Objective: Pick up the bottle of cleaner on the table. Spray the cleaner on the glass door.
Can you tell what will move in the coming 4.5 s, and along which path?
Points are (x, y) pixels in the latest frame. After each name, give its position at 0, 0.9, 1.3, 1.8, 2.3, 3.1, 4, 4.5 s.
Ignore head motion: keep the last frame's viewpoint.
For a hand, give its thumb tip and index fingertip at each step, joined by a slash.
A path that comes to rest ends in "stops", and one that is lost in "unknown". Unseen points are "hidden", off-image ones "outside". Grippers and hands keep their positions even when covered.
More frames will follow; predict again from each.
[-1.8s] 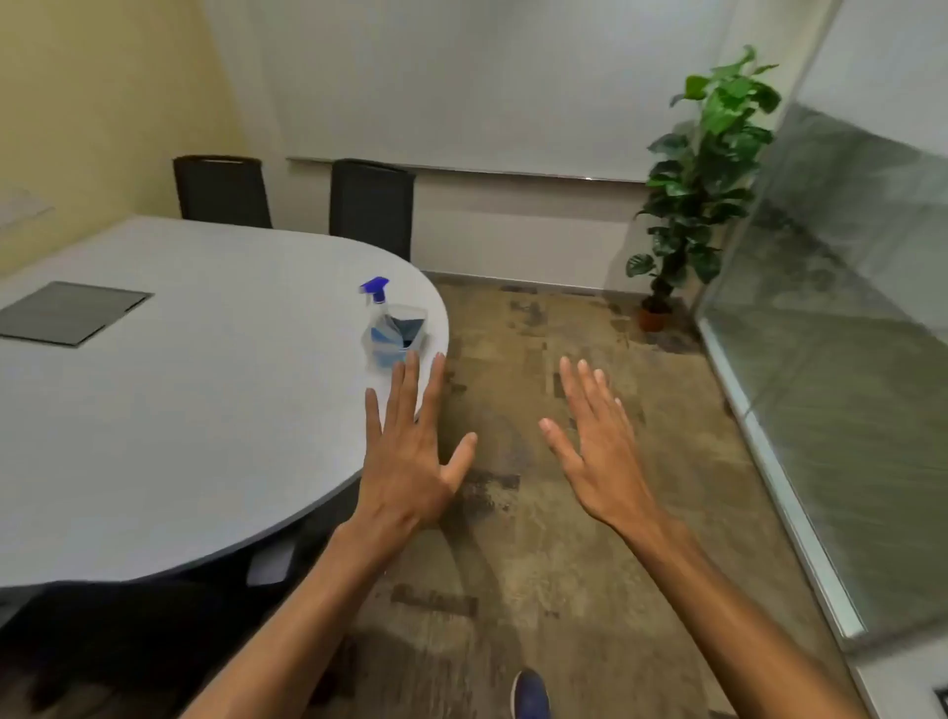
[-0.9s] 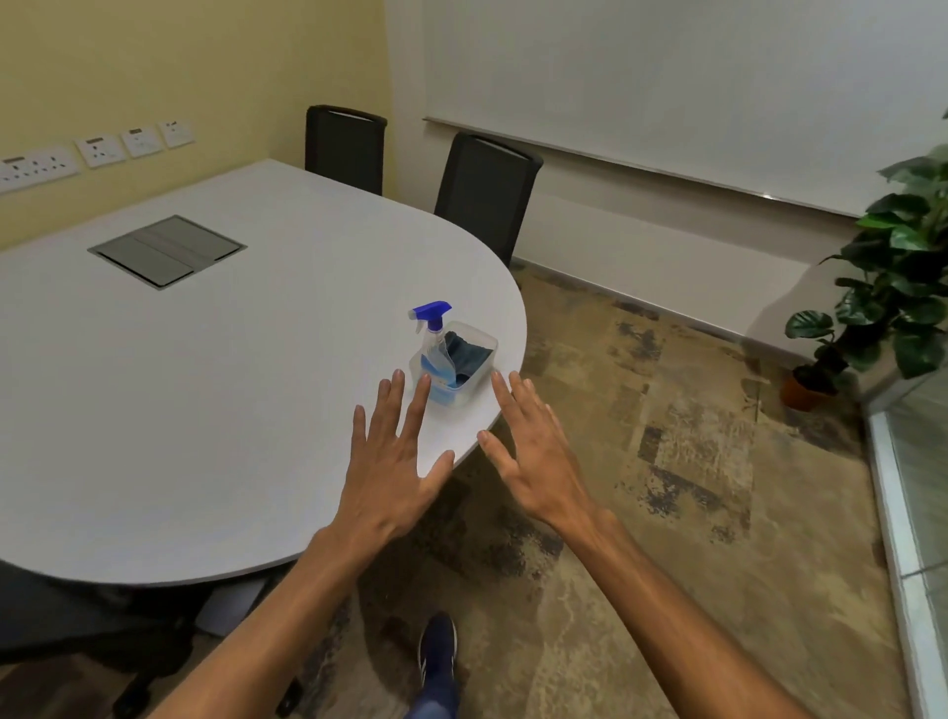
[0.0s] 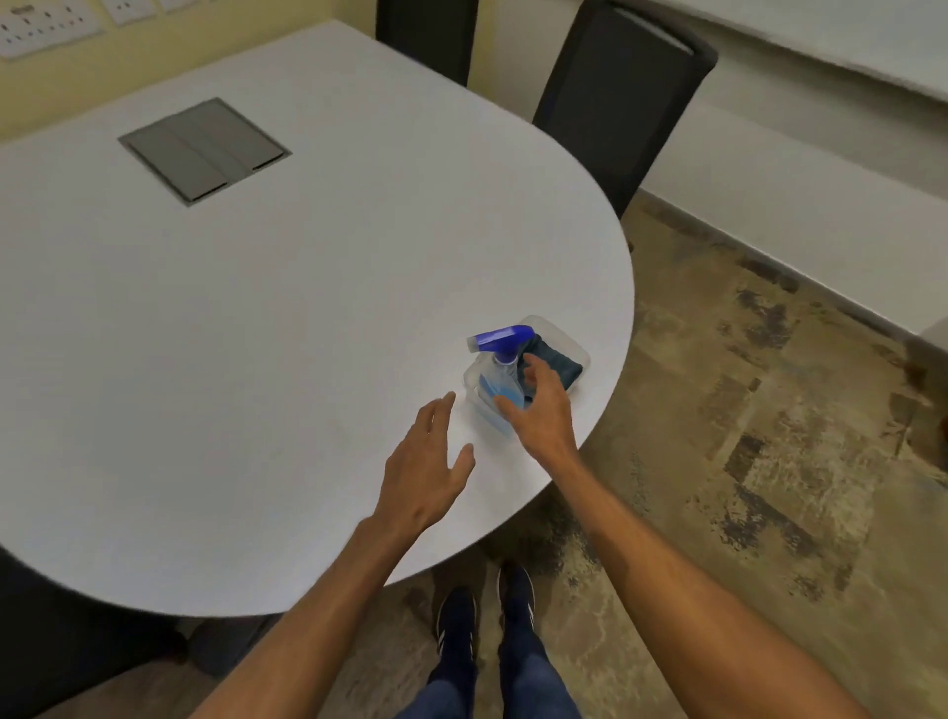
spray bottle of blue cleaner: (501, 379) (499, 369) (512, 337) (533, 342) (560, 360) (798, 677) hidden hidden
left hand: (476, 440)/(447, 392) (474, 399)/(441, 359) (486, 364)/(451, 323) (496, 335)/(469, 291) (512, 349)/(501, 299) (743, 609)/(784, 534) unknown
right hand: (492, 394)/(522, 359) (488, 354)/(506, 329) (496, 313)/(517, 291) (512, 305)/(543, 264) (546, 306)/(587, 273) (852, 650)/(935, 663) unknown

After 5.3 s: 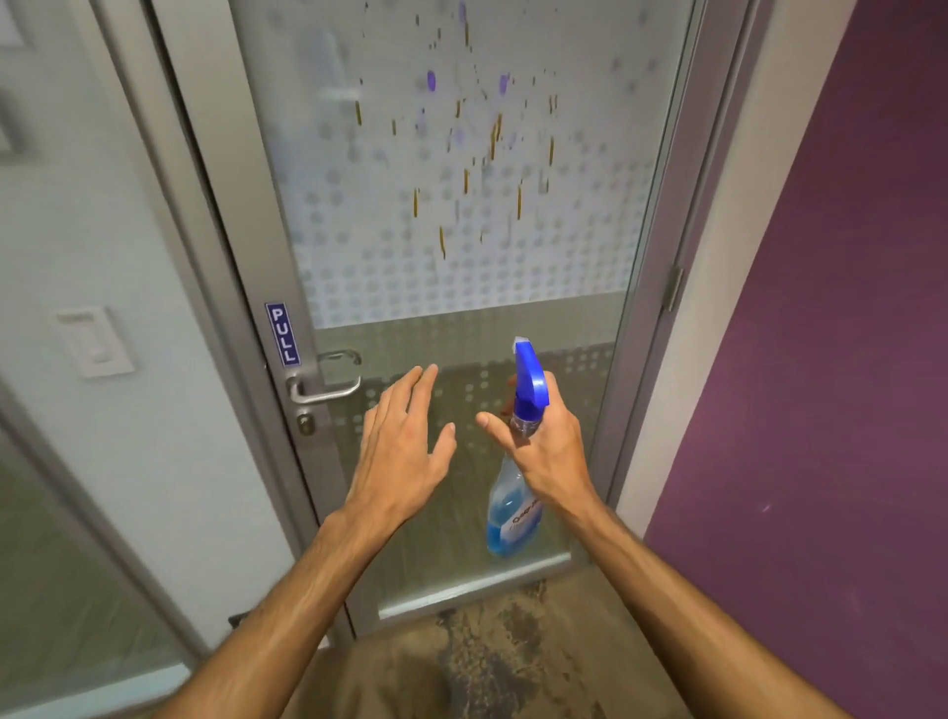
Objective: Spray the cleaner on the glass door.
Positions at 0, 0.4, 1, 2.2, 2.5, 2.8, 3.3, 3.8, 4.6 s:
spray bottle of blue cleaner: (518, 471) (573, 341) (522, 194) (453, 151) (456, 141) (483, 141) (549, 164) (551, 234) (557, 269)
left hand: (452, 418)/(427, 356) (495, 285)/(456, 227) (450, 128)/(409, 52) (392, 85)/outside (397, 82)/outside (413, 87)/outside (461, 96)/(431, 9) (484, 144)/(459, 66) (479, 201)/(450, 129)
right hand: (481, 409)/(516, 388) (545, 258)/(561, 263) (498, 89)/(514, 93) (409, 27)/(429, 29) (420, 16)/(438, 21) (464, 11)/(478, 22) (534, 49)/(545, 61) (520, 148)/(532, 144) (518, 201)/(531, 188)

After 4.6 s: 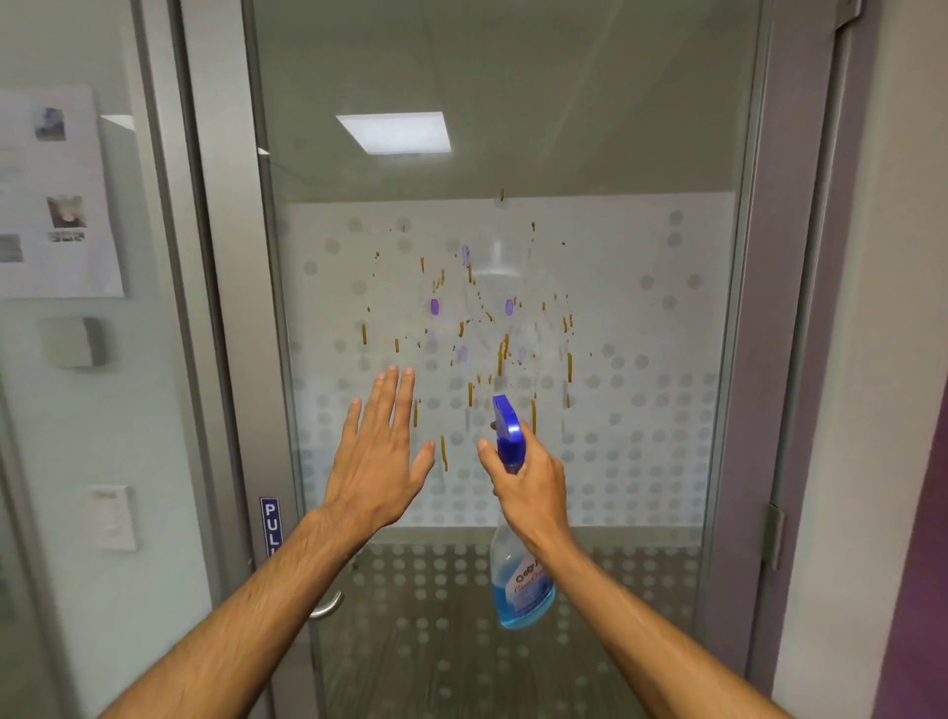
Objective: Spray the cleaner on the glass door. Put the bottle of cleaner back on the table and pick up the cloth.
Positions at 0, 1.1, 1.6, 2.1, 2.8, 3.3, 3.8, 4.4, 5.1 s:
spray bottle of blue cleaner: (517, 537) outside outside hidden hidden hidden hidden hidden hidden
left hand: (433, 438)/(399, 367) outside unknown
right hand: (479, 441)/(487, 431) outside unknown

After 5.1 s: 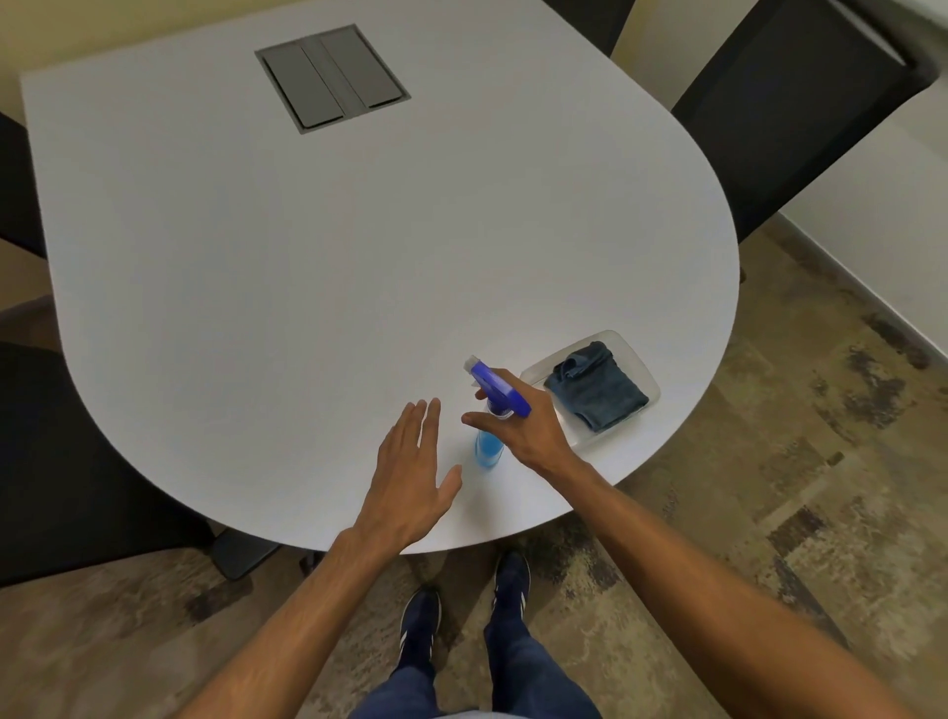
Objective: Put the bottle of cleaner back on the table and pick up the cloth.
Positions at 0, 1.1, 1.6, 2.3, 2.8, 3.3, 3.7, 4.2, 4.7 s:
dark blue-grey cloth: (595, 387) (595, 387) (578, 383) (582, 374) (620, 361) (651, 388) (690, 425) (673, 488) (695, 597)
left hand: (463, 458)/(430, 395) (608, 454)/(594, 415) (578, 452)/(583, 430) (580, 445)/(583, 425) (623, 379)/(619, 379) (655, 404)/(625, 378) (680, 408)/(672, 396) (600, 395)/(648, 428) (644, 468)/(694, 525)
right hand: (467, 414)/(483, 381) (603, 389)/(611, 364) (597, 393)/(611, 365) (605, 381)/(611, 355) (649, 381)/(651, 358) (677, 440)/(689, 392) (688, 455)/(726, 397) (677, 516)/(720, 474) (697, 629)/(746, 597)

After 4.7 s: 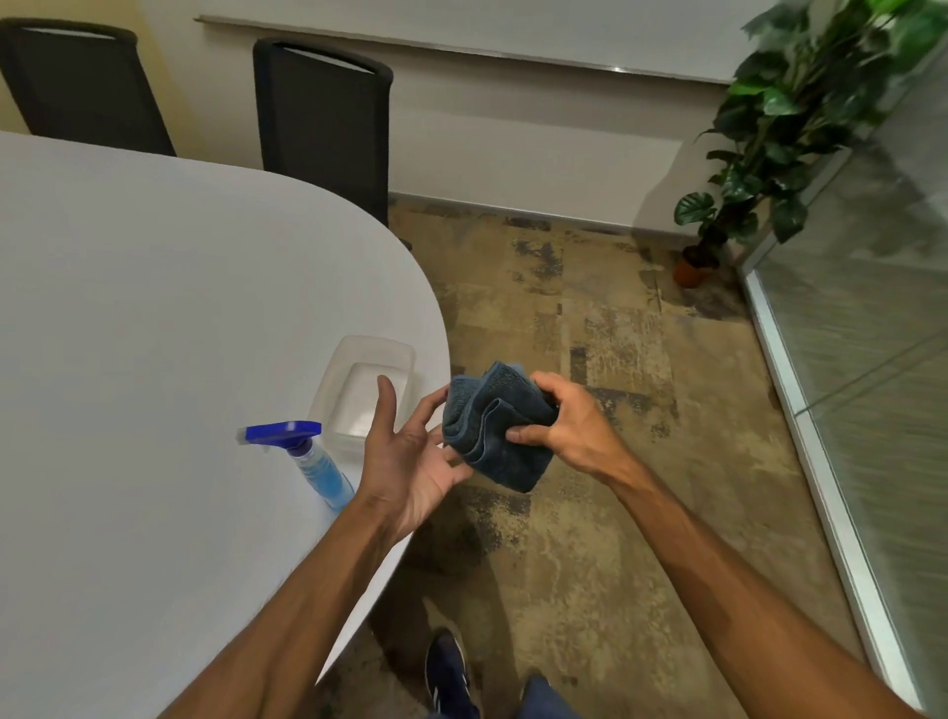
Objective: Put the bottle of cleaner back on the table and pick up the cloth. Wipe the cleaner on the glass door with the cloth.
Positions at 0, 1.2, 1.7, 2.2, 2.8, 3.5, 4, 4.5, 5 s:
dark blue-grey cloth: (499, 424) (797, 569) outside outside outside hidden hidden hidden hidden
left hand: (398, 379)/(463, 388) (843, 661)/(840, 557) outside outside outside unknown
right hand: (512, 437)/(517, 397) (869, 585)/(837, 559) outside outside outside unknown

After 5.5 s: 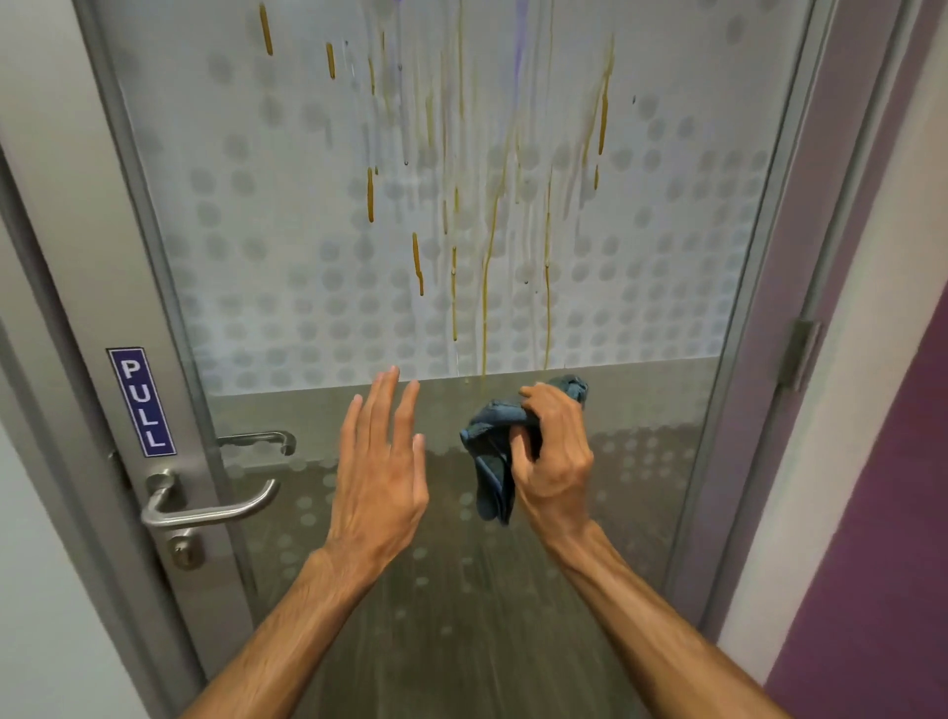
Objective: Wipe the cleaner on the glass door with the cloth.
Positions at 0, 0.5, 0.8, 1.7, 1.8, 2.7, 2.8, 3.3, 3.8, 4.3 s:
dark blue-grey cloth: (504, 442) (488, 419) (506, 380) (556, 339) (579, 263) (479, 200) (479, 147) (445, 328) (383, 103) (371, 180)
left hand: (415, 439)/(408, 380) (405, 415)/(405, 363) (430, 399)/(412, 349) (465, 355)/(437, 297) (458, 341)/(430, 280) (388, 264)/(351, 192) (375, 245)/(337, 171) (313, 221)/(267, 148) (256, 142)/(200, 61) (235, 145)/(190, 52)
right hand: (528, 420)/(527, 399) (439, 441)/(445, 395) (462, 389)/(467, 348) (516, 328)/(530, 283) (537, 253)/(558, 205) (431, 205)/(425, 142) (426, 153)/(426, 84) (402, 353)/(389, 307) (324, 118)/(317, 40) (313, 192)/(301, 129)

